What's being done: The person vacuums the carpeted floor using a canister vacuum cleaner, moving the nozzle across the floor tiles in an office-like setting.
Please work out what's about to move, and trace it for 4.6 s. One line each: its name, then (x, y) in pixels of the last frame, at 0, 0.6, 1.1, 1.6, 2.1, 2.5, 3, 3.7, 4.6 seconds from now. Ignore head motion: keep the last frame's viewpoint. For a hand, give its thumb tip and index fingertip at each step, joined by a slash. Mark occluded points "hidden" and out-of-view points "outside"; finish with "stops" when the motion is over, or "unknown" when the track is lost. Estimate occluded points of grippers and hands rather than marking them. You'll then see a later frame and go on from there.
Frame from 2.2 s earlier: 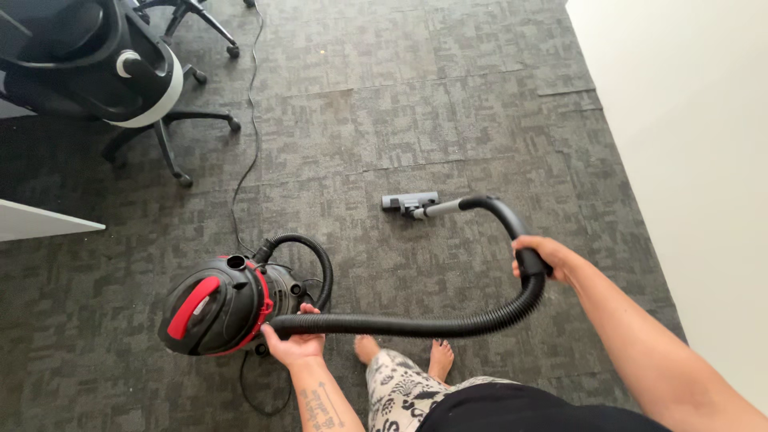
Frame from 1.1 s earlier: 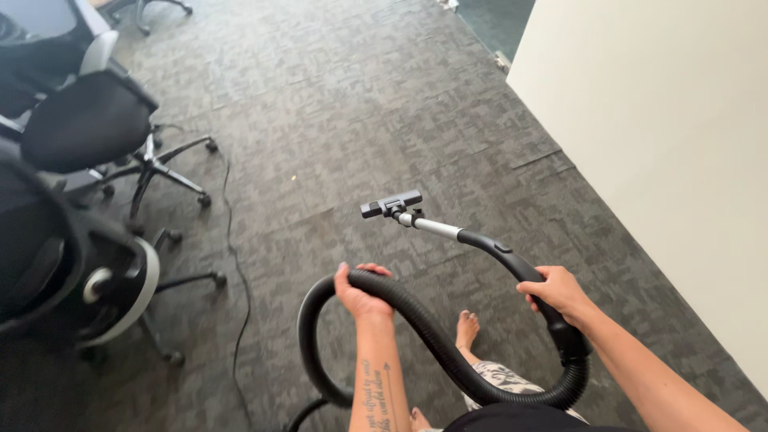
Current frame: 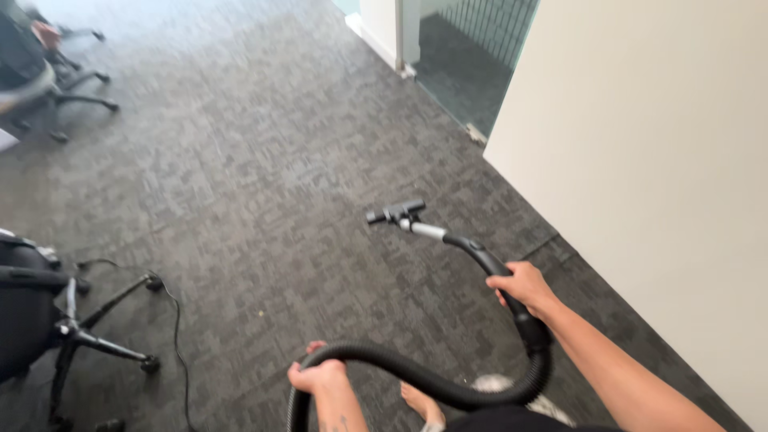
black vacuum hose with wand and floor nozzle: (486, 400) (444, 296) (423, 211) (392, 148) (378, 98) (365, 53) (334, 26) outside outside
left hand: (293, 366)/(307, 354) (275, 273)/(291, 265) (267, 161)/(284, 164) (271, 95)/(287, 99) (283, 56)/(298, 61) (265, 22)/(279, 29) outside/(256, 1) outside outside
right hand: (489, 282)/(495, 282) (441, 210)/(446, 211) (414, 144)/(419, 146) (397, 94)/(402, 97) (383, 54)/(387, 56) (364, 17)/(368, 20) outside outside outside

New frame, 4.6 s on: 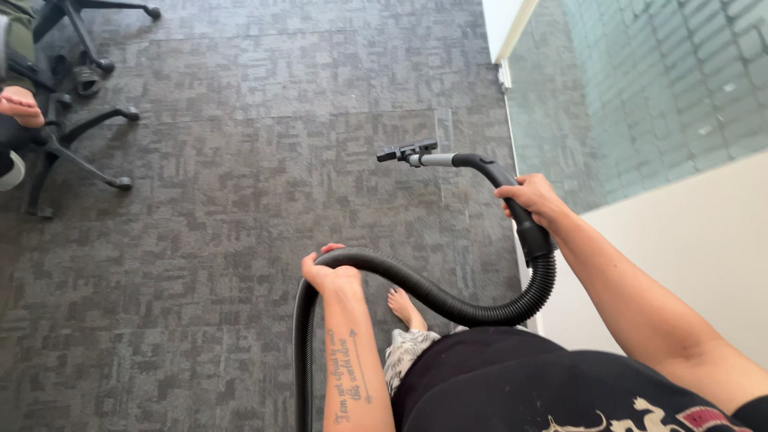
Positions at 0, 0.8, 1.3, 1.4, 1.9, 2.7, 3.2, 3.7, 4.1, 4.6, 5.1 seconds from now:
black vacuum hose with wand and floor nozzle: (480, 316) (472, 241) (458, 241) (457, 240) (448, 236) (462, 269) (419, 277) (439, 228) (439, 170) (440, 175) (454, 195)
left hand: (310, 252)/(321, 251) (317, 185)/(324, 192) (316, 201)/(319, 207) (311, 202)/(313, 208) (286, 219)/(294, 225) (311, 211)/(316, 217) (269, 225)/(276, 233) (286, 192)/(297, 201) (293, 207)/(307, 212) (310, 220)/(321, 227) (313, 211)/(324, 219)
right hand: (496, 193)/(502, 194) (471, 122)/(475, 121) (471, 156)/(474, 140) (469, 152)/(479, 136) (462, 153)/(475, 139) (490, 191)/(500, 176) (479, 195)/(488, 187) (479, 130)/(488, 124) (434, 60)/(445, 52) (409, 82)/(413, 65) (439, 110)/(445, 96)

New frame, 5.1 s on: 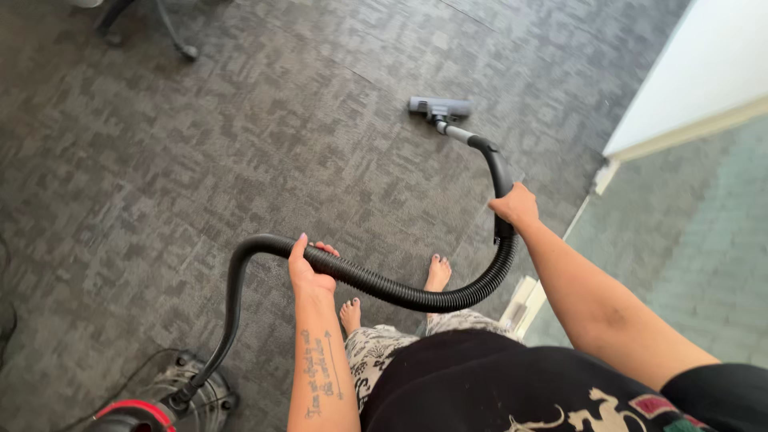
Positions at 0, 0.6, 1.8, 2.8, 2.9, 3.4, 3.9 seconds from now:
black vacuum hose with wand and floor nozzle: (442, 302) (376, 357) (388, 425) outside outside outside outside
left hand: (304, 235)/(310, 246) (257, 251)/(264, 261) (243, 348)/(248, 355) (107, 425)/(119, 429) (98, 417)/(111, 421) (66, 364)/(77, 369) (73, 349)/(82, 355)
right hand: (493, 204)/(510, 192) (452, 271)/(474, 263) (454, 329)/(474, 317) (364, 374)/(390, 370) (359, 369)/(385, 366) (328, 361)/(353, 361) (312, 361)/(340, 360)

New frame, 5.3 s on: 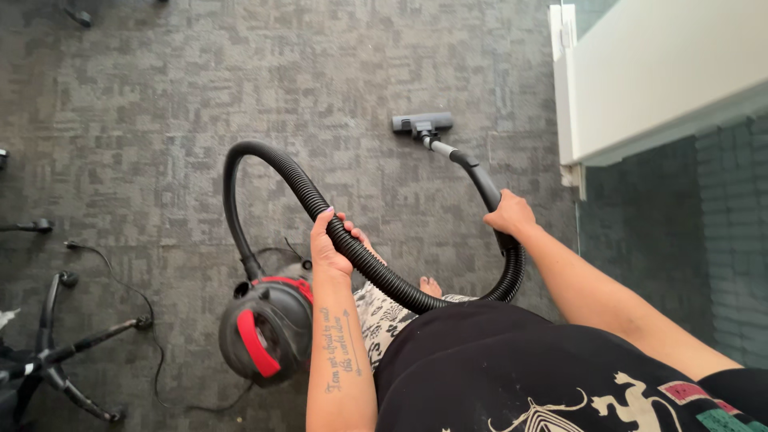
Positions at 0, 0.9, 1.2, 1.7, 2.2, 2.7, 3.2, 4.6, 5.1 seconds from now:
black vacuum hose with wand and floor nozzle: (420, 301) (427, 430) outside outside outside outside outside outside outside
red and black vacuum canister: (270, 324) (270, 324) (270, 324) (270, 324) (270, 324) (270, 324) (270, 324) (270, 324) outside
left hand: (330, 209)/(338, 217) (332, 348)/(340, 353) (348, 370)/(357, 378) (403, 427)/outside outside outside outside outside outside
right hand: (489, 217)/(502, 200) (508, 339)/(521, 318) (520, 376)/(532, 354) outside/(568, 409) outside outside outside outside outside

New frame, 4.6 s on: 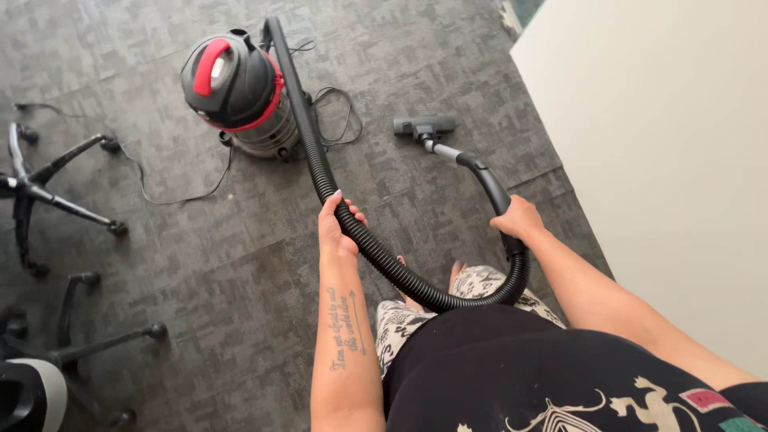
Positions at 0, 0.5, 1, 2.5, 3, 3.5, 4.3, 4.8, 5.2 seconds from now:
black vacuum hose with wand and floor nozzle: (432, 299) (449, 353) (430, 393) outside outside outside outside outside outside
red and black vacuum canister: (240, 91) (263, 99) (313, 112) (300, 184) (292, 206) (283, 225) (259, 320) (242, 343) (243, 364)
left hand: (336, 190)/(343, 201) (374, 242)/(378, 253) (376, 292)/(376, 301) outside outside outside outside outside outside
right hand: (493, 221)/(507, 203) (518, 282)/(530, 265) (514, 322)/(530, 303) outside outside outside outside outside outside

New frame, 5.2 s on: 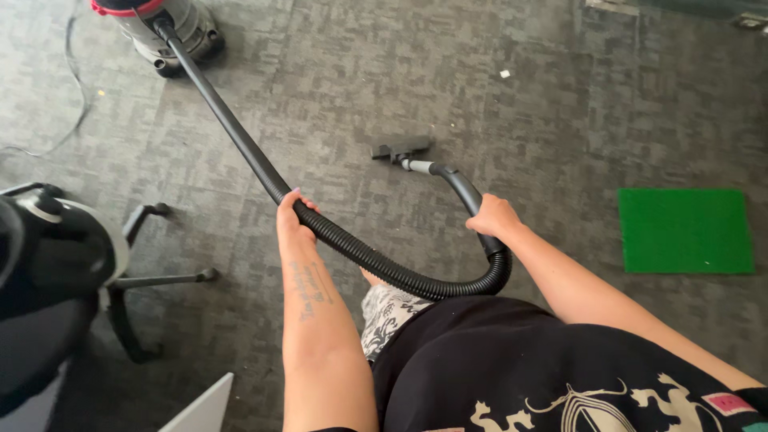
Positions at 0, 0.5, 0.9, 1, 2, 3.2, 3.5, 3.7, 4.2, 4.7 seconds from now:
black vacuum hose with wand and floor nozzle: (420, 286) (458, 332) (476, 324) (479, 322) (502, 220) (547, 150) (536, 165) (524, 180) (481, 208) (479, 186)
red and black vacuum canister: (162, 30) (225, 69) (265, 83) (270, 83) (263, 71) stops
left hand: (298, 190)/(299, 199) (398, 259)/(398, 268) (415, 231)/(415, 240) (421, 223)/(423, 232) (403, 115)/(415, 127) (425, 103)/(433, 112) (411, 115)/(419, 125) (401, 125)/(409, 133) (361, 145)/(371, 154) (349, 127)/(362, 134)
right hand: (473, 227)/(484, 213) (541, 276)/(545, 260) (563, 289)/(568, 273) (569, 293)/(572, 277) (615, 158)/(624, 153) (608, 67)/(613, 69) (601, 81)/(605, 83) (593, 100)/(597, 103) (567, 135)/(571, 137) (557, 89)/(564, 86)

